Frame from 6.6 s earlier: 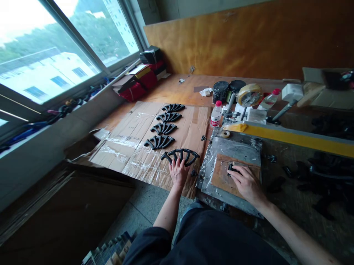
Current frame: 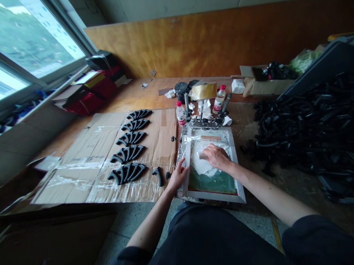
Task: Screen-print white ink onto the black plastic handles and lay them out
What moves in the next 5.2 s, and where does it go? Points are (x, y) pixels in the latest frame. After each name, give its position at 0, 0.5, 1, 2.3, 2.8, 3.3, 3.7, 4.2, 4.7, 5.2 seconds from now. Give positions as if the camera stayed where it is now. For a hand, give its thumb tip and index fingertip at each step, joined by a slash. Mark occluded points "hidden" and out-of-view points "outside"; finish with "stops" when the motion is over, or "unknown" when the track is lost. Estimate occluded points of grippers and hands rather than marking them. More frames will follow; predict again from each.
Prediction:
screen-printing frame with yellow taped edge: (211, 163) (211, 163) (218, 159) (228, 127) (228, 127) (212, 163) (211, 161) (212, 161) (226, 140) (232, 126)
ink-covered squeegee: (205, 155) (206, 170) (207, 113) (207, 113) (207, 113) (207, 113) (207, 168) (209, 162) (210, 116) (210, 116)
black plastic handle: hidden hidden hidden (244, 153) (205, 162) hidden hidden hidden (209, 163) (189, 171)
left hand: (188, 167)/(185, 159) (188, 167)/(185, 160) (180, 150)/(186, 153) (159, 179)/(159, 186) (171, 126)/(183, 126) (187, 166)/(184, 159) (187, 166)/(186, 161) (188, 166)/(185, 160) (174, 131)/(184, 131) (190, 169)/(196, 174)
right hand: (206, 157)/(205, 158) (211, 167)/(206, 169) (233, 123)/(231, 121) (249, 154)/(241, 150) (207, 164)/(199, 162) (220, 140)/(221, 128) (213, 167)/(209, 170) (207, 164)/(204, 162) (231, 140)/(231, 141) (201, 173)/(202, 174)

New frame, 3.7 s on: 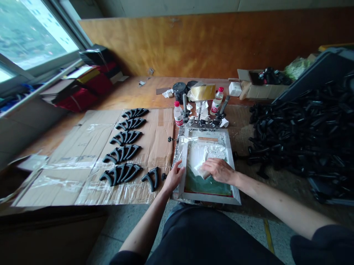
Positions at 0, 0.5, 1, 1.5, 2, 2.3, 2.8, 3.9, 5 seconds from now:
screen-printing frame with yellow taped edge: (207, 163) (208, 163) (224, 142) (231, 129) (231, 129) (231, 129) (216, 164) (208, 163) (225, 125)
ink-covered squeegee: (204, 170) (207, 164) (210, 118) (210, 118) (210, 118) (210, 118) (210, 118) (207, 170) (204, 112)
black plastic handle: hidden hidden (206, 165) (186, 173) (143, 185) (148, 197) stops
black plastic handle: hidden hidden hidden (242, 156) (238, 149) (202, 163) hidden hidden (180, 173)
left hand: (184, 167)/(182, 162) (184, 167)/(182, 161) (172, 131)/(181, 132) (187, 170)/(193, 176) (151, 183)/(151, 197) (165, 154)/(168, 158) (179, 158)/(183, 157) (184, 169)/(182, 164) (182, 173)/(184, 177)
right hand: (210, 168)/(206, 172) (204, 166)/(201, 164) (228, 142)/(228, 143) (197, 174)/(199, 175) (236, 154)/(239, 154) (209, 165)/(201, 162) (234, 148)/(230, 148) (205, 170)/(201, 170) (211, 164)/(208, 167)

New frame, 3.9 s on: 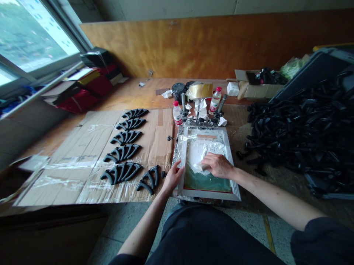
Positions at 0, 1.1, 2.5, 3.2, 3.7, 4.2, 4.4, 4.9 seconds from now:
screen-printing frame with yellow taped edge: (207, 160) (222, 123) (214, 156) (207, 161) (208, 162) (231, 121) (223, 120) (223, 120)
ink-covered squeegee: (205, 165) (202, 110) (202, 110) (204, 168) (200, 147) (202, 133) (203, 127) (205, 113)
black plastic handle: (156, 174) (156, 174) (156, 174) (156, 174) (156, 174) (156, 174) (156, 174) (142, 173)
black plastic handle: (150, 178) (150, 178) (150, 178) (150, 178) (150, 178) (150, 178) (150, 178) (138, 177)
black plastic handle: (144, 185) (144, 185) (144, 185) (144, 185) (144, 185) (144, 185) (144, 185) (120, 182)
black plastic handle: hidden (179, 170) (138, 187) (138, 187) (138, 187) (138, 187) (138, 187) (128, 185)
black plastic handle: (243, 155) (243, 155) (243, 155) (243, 155) (243, 155) (243, 155) (201, 160) (130, 189)
left hand: (183, 167)/(181, 162) (182, 170)/(183, 173) (173, 148)/(181, 147) (183, 165)/(181, 160) (183, 164)/(180, 158) (170, 119)/(182, 121) (180, 139)/(186, 137) (140, 182)/(146, 185)
right hand: (204, 167)/(200, 166) (209, 161)/(207, 164) unknown

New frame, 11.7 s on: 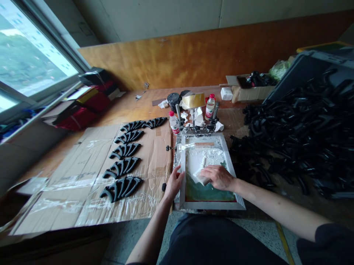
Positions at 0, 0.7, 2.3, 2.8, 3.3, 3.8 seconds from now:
screen-printing frame with yellow taped edge: (208, 169) (216, 135) (211, 169) (207, 169) (207, 169) (216, 143)
ink-covered squeegee: (202, 177) (198, 123) (198, 123) (200, 168) (204, 179) (198, 128)
black plastic handle: hidden (201, 168) (166, 164) (166, 164) (166, 164) hidden
left hand: (183, 172)/(181, 166) (171, 138)/(176, 136) (178, 163)/(182, 161) (184, 171)/(182, 164) (184, 171)/(182, 164) (168, 143)/(176, 143)
right hand: (205, 176)/(200, 175) (210, 163)/(214, 162) (227, 154)/(226, 150) (203, 168)/(201, 171) (207, 177)/(201, 179) (232, 130)/(231, 132)

